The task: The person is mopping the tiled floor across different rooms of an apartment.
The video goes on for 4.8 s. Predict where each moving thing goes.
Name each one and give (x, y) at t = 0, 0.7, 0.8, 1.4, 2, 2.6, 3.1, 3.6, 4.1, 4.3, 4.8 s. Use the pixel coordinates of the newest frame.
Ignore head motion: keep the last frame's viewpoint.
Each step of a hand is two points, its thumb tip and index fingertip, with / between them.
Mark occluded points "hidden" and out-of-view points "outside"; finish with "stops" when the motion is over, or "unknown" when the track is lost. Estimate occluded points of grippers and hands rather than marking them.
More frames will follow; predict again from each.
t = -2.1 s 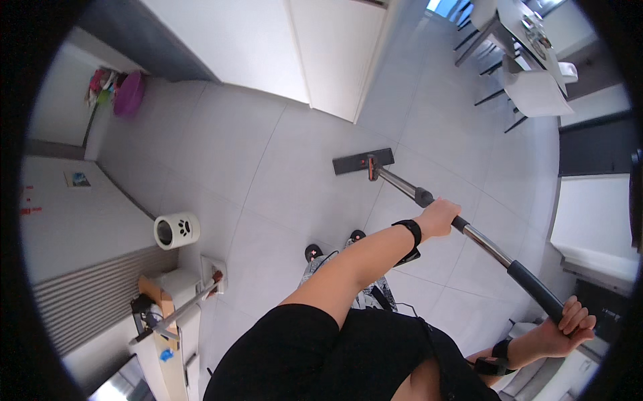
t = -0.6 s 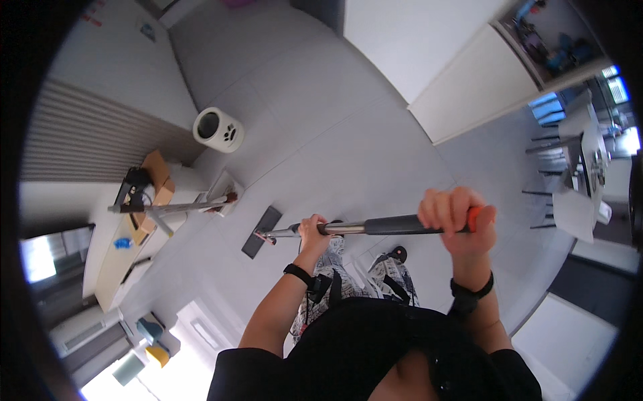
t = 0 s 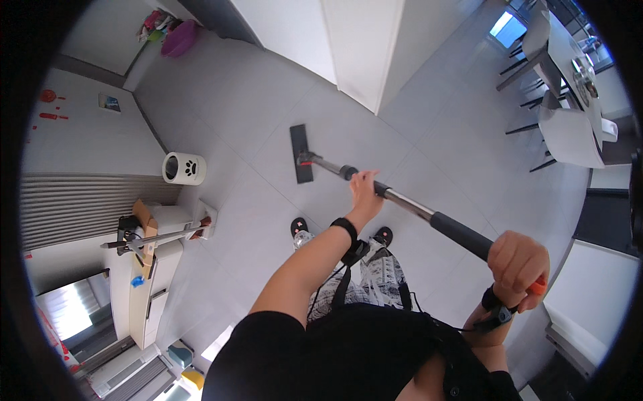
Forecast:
flat mop with metal handle: (380, 188) (492, 211) (482, 218) (343, 286) (381, 316) (533, 328) (560, 316) (560, 355) (557, 370) (561, 376) (563, 376)
left hand: (381, 194)/(377, 173) (489, 232)/(496, 221) (493, 242)/(494, 232) (358, 267)/(354, 262) (363, 298)/(345, 270) (490, 307)/(504, 285) (530, 306)/(533, 295) (531, 349)/(534, 341) (550, 362)/(548, 361) (559, 375)/(555, 375) (561, 374)/(560, 373)
right hand: (525, 312)/(521, 292) (580, 370)/(571, 359) unknown

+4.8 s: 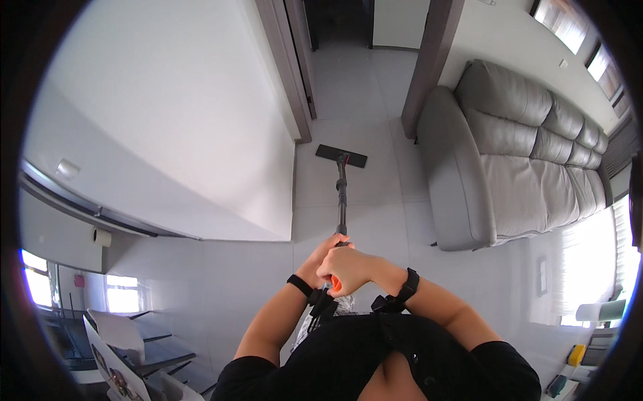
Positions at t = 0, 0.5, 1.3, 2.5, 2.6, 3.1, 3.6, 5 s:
flat mop with metal handle: (343, 205) (352, 94) (350, 21) outside outside outside outside outside
left hand: (345, 238)/(347, 248) (362, 129)/(364, 123) (359, 36)/(359, 37) outside outside outside outside outside
right hand: (335, 291)/(340, 281) (350, 137)/(353, 127) (349, 30)/(352, 28) outside outside outside outside outside

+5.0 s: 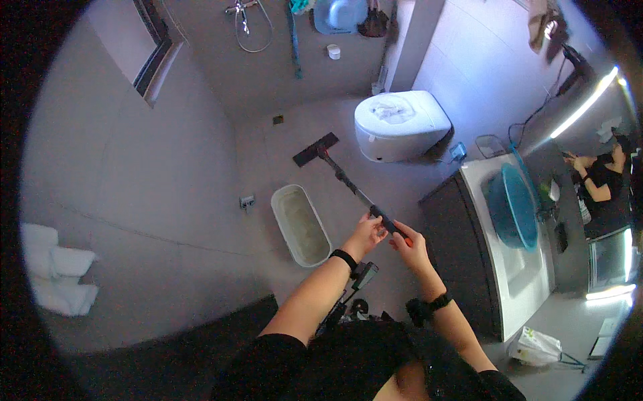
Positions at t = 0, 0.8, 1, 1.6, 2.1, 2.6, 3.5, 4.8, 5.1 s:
flat mop with metal handle: (356, 190) (366, 218) (386, 246) (405, 358) (373, 338) (360, 322) (339, 358) (324, 374) (321, 374)
left hand: (379, 217)/(379, 213) (385, 228)/(386, 229) (401, 249)/(399, 252) (427, 335)/(425, 341) (393, 312)/(395, 318) (373, 300)/(376, 307) (354, 358)/(358, 362) (346, 387)/(346, 380) (345, 387)/(346, 380)
right hand: (396, 237)/(397, 224) (425, 304)/(419, 295) (444, 346)/(442, 336) outside outside (422, 389)/(419, 381) (363, 392)/(359, 390) (343, 396)/outside (342, 395)/outside

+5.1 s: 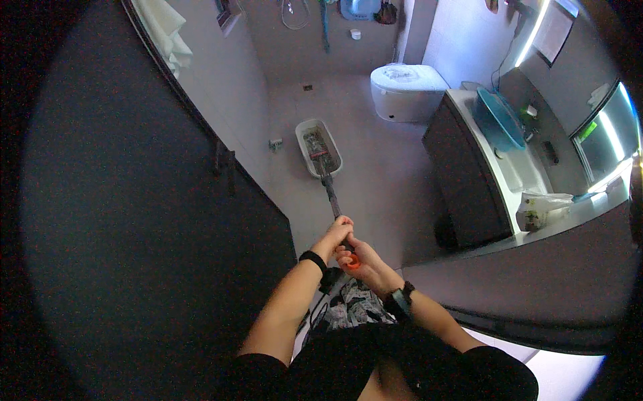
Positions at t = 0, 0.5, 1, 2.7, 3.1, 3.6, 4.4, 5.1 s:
flat mop with metal handle: (333, 200) (339, 201) (345, 201) (375, 188) (378, 175) (369, 165) (365, 187) (387, 231)
left hand: (355, 230)/(355, 225) (365, 236)/(365, 226) (371, 239)/(370, 228) (366, 189)/(367, 194) (360, 176)/(361, 182) (343, 150)/(345, 154) (363, 179)/(364, 183) (384, 218)/(383, 220)
right hand: (351, 234)/(344, 243) (366, 238)/(356, 249) (371, 243)/(361, 254) (413, 252)/(417, 244) (433, 229)/(434, 225) (379, 175)/(382, 178) (369, 199)/(374, 199) (387, 245)/(392, 245)

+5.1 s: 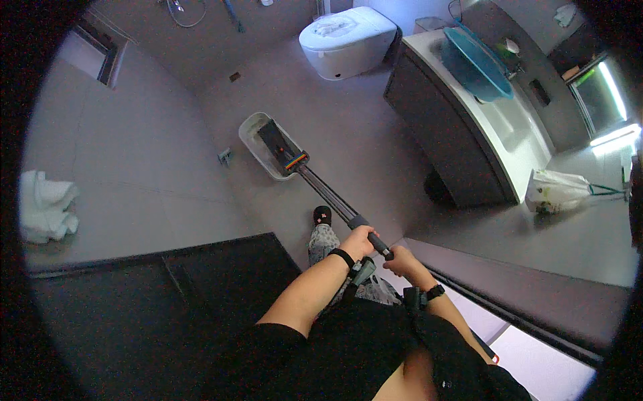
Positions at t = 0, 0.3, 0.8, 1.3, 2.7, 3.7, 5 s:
flat mop with metal handle: (379, 246) (397, 265) (392, 274) (374, 233) (327, 180) (350, 187) (355, 187)
left hand: (371, 227)/(370, 228) (393, 250)/(392, 250) (390, 259)/(388, 260) (370, 214)/(369, 217) (294, 137)/(292, 142) (304, 138)/(302, 141) (324, 157)/(319, 158)
right hand: (384, 267)/(390, 263) (403, 288)/(408, 285) (397, 295)/(402, 295) (379, 258)/(387, 254) (435, 274)/(436, 269) (421, 260)/(427, 237) (416, 243)/(421, 216)

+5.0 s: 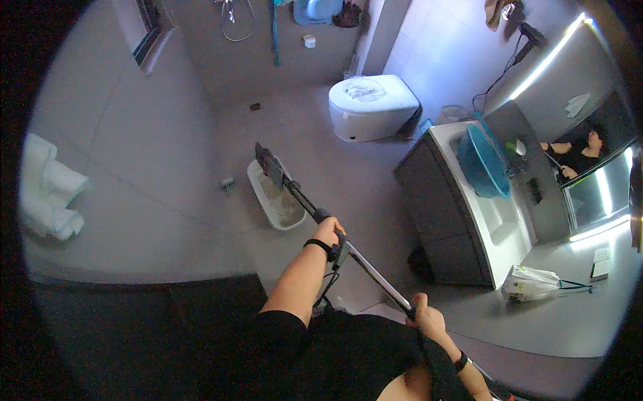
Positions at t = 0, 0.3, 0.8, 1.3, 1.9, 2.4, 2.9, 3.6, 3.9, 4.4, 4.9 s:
flat mop with metal handle: (364, 264) (370, 272) (380, 280) (382, 286) (387, 294) (388, 298) (382, 299) (367, 293) (363, 297) (363, 289) (378, 293)
left hand: (337, 229)/(332, 228) (326, 216)/(324, 217) (315, 200)/(310, 201) (313, 201)/(309, 202) (318, 199)/(313, 200) (322, 198)/(316, 201) (324, 211)/(317, 212) (356, 264)/(351, 268) (358, 270)/(353, 276) (358, 263)/(352, 268) (367, 260)/(364, 270)
right hand: (408, 318)/(417, 297) (435, 341)/(442, 324) (440, 346)/(449, 326) (444, 342)/(450, 327) (439, 351)/(447, 336) (436, 349)/(444, 337) (410, 333)/(420, 320) (378, 311)/(387, 300) (376, 315)/(386, 304) (373, 307)/(382, 297) (392, 308)/(396, 306)

